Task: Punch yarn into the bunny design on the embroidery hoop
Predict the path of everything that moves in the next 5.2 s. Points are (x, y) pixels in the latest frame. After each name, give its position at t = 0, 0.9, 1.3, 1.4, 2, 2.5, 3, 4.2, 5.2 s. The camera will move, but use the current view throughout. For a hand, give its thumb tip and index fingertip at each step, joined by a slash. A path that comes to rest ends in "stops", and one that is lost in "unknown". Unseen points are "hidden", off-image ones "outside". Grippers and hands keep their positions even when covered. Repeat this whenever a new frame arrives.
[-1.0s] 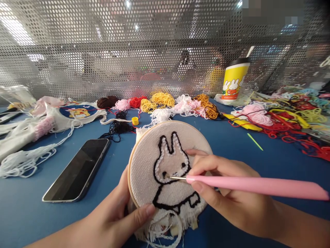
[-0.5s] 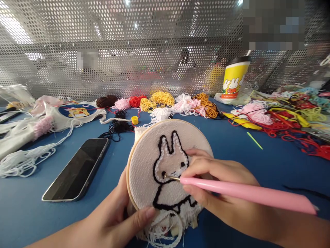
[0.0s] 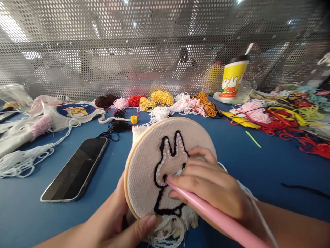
embroidery hoop with bunny design: (170, 173) (170, 175) (170, 175) (170, 175) (170, 175) (168, 173) (168, 190) stops
pink punch needle: (219, 219) (253, 176) (248, 178) (245, 179) (231, 201) (222, 205) (187, 218) (209, 206) (218, 183)
left hand: (156, 210)/(151, 154) (155, 193)/(146, 150) (156, 195)/(146, 151) (156, 194)/(145, 151) (156, 195)/(145, 149) (148, 189)/(143, 147) (141, 204)/(149, 151) (143, 201)/(150, 151) (146, 203)/(151, 152)
right hand: (170, 193)/(170, 186) (196, 176)/(204, 180) (192, 176)/(198, 179) (190, 178)/(195, 180) (180, 189)/(182, 188) (173, 190)/(172, 192) (154, 193)/(158, 197) (168, 195)/(170, 201) (173, 184)/(175, 191)

